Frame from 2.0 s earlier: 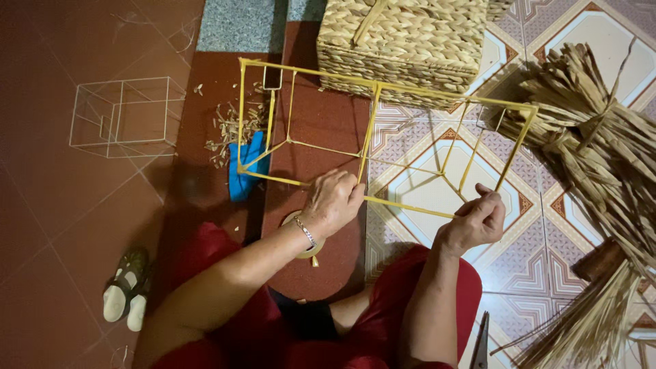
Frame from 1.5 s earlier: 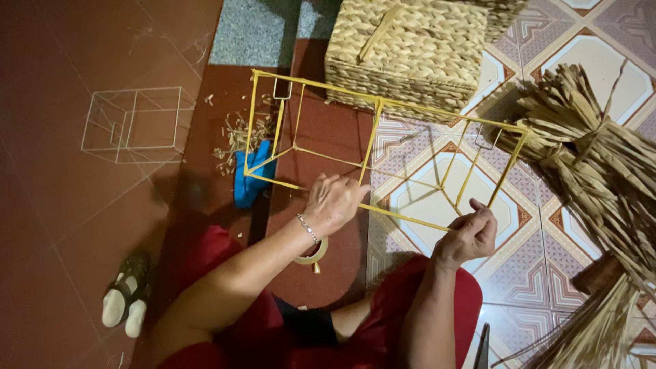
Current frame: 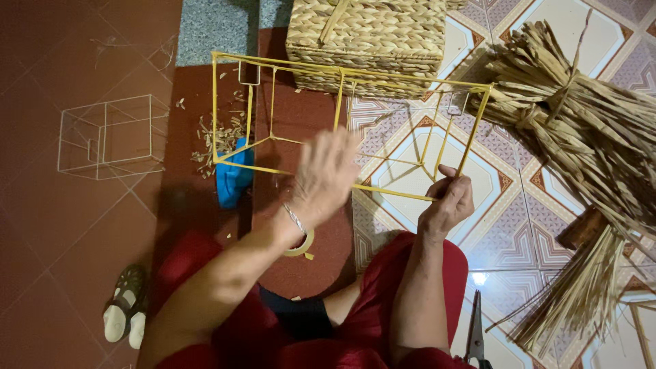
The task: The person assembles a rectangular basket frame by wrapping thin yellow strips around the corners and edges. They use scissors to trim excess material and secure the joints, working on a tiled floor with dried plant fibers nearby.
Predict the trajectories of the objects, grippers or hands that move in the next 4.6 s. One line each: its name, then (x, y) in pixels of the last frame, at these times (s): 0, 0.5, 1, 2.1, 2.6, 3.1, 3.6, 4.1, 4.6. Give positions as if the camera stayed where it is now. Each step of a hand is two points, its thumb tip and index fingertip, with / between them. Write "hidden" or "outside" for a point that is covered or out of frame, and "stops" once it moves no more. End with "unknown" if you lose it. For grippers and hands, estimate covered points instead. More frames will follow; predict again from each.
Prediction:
yellow-taped rectangular wire basket frame: (343, 130) (338, 142) (320, 143) (285, 104) (280, 114) (232, 144) (220, 158) (223, 164) (224, 166)
left hand: (355, 165)/(352, 142) (379, 207)/(375, 211) (361, 215)/(345, 215) (199, 124)/(204, 141) (165, 132)/(176, 141) (165, 212)/(146, 197) (224, 191)/(224, 182) (220, 192)/(240, 179) (231, 203)/(240, 206)
right hand: (470, 182)/(443, 172) (487, 191)/(455, 184) (472, 178)/(462, 168) (405, 177)/(395, 168) (412, 168)/(389, 172) (347, 171)/(334, 179) (336, 182)/(332, 189) (332, 191)/(321, 187) (331, 186)/(319, 173)

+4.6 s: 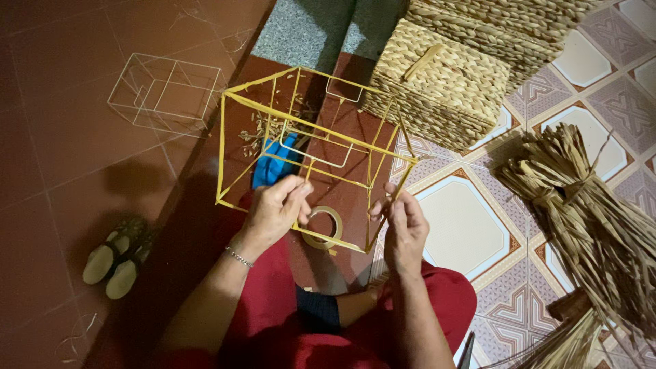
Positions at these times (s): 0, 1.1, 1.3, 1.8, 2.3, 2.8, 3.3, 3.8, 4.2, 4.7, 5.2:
yellow-taped rectangular wire basket frame: (313, 156) (308, 157) (307, 156) (306, 159) (304, 151) (312, 151) (302, 147) (295, 149) (295, 148) (292, 155) (291, 156)
left hand: (306, 189)/(308, 194) (305, 220)/(309, 204) (307, 219)/(308, 211) (305, 217)/(301, 217) (307, 213)/(309, 205) (310, 216)/(305, 192) (332, 238)/(333, 233) (330, 234)/(336, 228) (336, 230)/(334, 227) (339, 254)/(338, 251) (336, 280)/(316, 266)
right hand: (398, 202)/(387, 189) (388, 212)/(378, 201) (379, 223)/(364, 219) (404, 179)/(391, 180) (357, 243)/(364, 226) (356, 243)/(367, 232) (358, 238)/(364, 216) (358, 239)/(366, 229) (353, 241)/(354, 236) (369, 246)/(375, 232) (377, 203)/(375, 191)

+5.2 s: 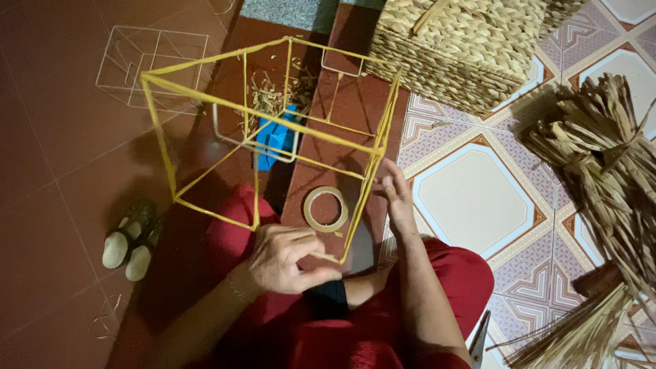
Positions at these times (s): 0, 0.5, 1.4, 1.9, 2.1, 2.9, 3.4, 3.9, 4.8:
yellow-taped rectangular wire basket frame: (279, 138) (273, 137) (395, 150) (375, 139) (369, 141) (374, 141) (372, 145) (372, 151) (372, 155)
left hand: (337, 274)/(315, 260) (289, 274)/(266, 262) (265, 192)/(268, 187) (245, 161)/(252, 161) (246, 167)/(247, 161) (364, 190)/(361, 182) (367, 191)/(363, 190) (373, 203)/(354, 203) (377, 100)/(395, 113)
right hand: (386, 178)/(383, 164) (359, 200)/(358, 194) (396, 197)/(398, 210) (453, 214)/(462, 209) (545, 227)/(531, 213) (498, 213)/(480, 220) (494, 215)/(478, 218) (492, 215)/(478, 225) (491, 218)/(485, 231)

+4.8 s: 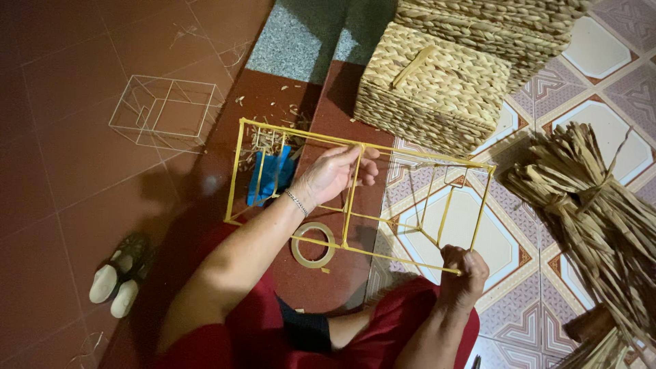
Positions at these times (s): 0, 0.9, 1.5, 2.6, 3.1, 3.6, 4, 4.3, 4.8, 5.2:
yellow-taped rectangular wire basket frame: (354, 195) (355, 198) (350, 200) (353, 163) (343, 156) (357, 152) (377, 148) (370, 170) (323, 162) (307, 172)
left hand: (356, 146)/(373, 158) (360, 161)/(361, 165) (347, 235)/(344, 234) (357, 203)/(356, 198) (331, 167)/(336, 162) (317, 167)/(314, 159) (300, 159)/(306, 153) (298, 179)/(296, 161) (252, 179)/(233, 140) (239, 196)/(231, 172)
right hand: (469, 258)/(465, 272) (470, 259)/(461, 267) (467, 263)/(456, 268) (442, 229)/(438, 226) (448, 231)/(443, 222) (466, 239)/(462, 219) (464, 247)/(468, 219) (461, 252)/(468, 220) (394, 254)/(413, 208) (396, 238)/(384, 229)

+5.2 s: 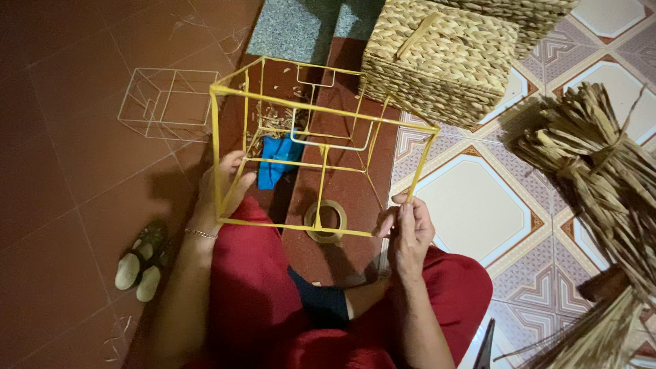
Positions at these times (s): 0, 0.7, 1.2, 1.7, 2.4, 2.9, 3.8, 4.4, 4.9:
yellow-taped rectangular wire basket frame: (316, 147) (307, 151) (306, 144) (310, 146) (308, 148) (307, 151) (306, 151) (306, 152) (257, 155)
left hand: (250, 175)/(240, 152) (252, 210)/(250, 198) (310, 168)/(303, 165) (314, 192)/(320, 204) (307, 231)/(305, 210) (327, 244)/(314, 224) (327, 255)/(316, 236) (326, 251)/(310, 235) (265, 242)/(244, 238)
right hand: (407, 206)/(395, 197) (388, 209)/(383, 203) (391, 208)/(383, 200) (391, 212)/(383, 206) (387, 218)/(380, 210) (409, 189)/(404, 176) (413, 198)/(411, 179) (395, 229)/(380, 229) (408, 203)/(395, 200)

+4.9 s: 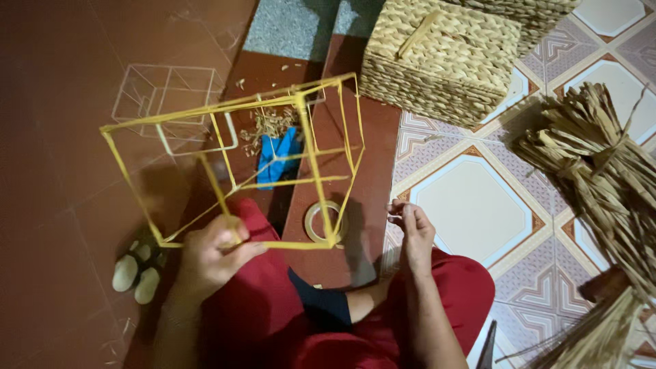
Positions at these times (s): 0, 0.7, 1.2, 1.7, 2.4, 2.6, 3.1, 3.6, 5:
yellow-taped rectangular wire basket frame: (256, 159) (346, 146) (379, 150) (378, 149) (371, 158) (370, 166) (368, 162) (337, 161) (349, 139)
left hand: (265, 247)/(243, 244) (216, 187)/(219, 196) (248, 146)/(246, 137) (365, 201)/(358, 198) (362, 202)/(353, 207) (363, 217)/(358, 219) (355, 206)/(357, 190) (331, 202)/(332, 190) (327, 189)/(321, 163)
right hand: (408, 206)/(395, 202) (488, 210)/(476, 202) (480, 225)/(477, 225) (466, 224)/(467, 227) (467, 228)/(458, 230) (484, 227)/(457, 230) (471, 228)/(449, 230) (436, 240)/(430, 227) outside

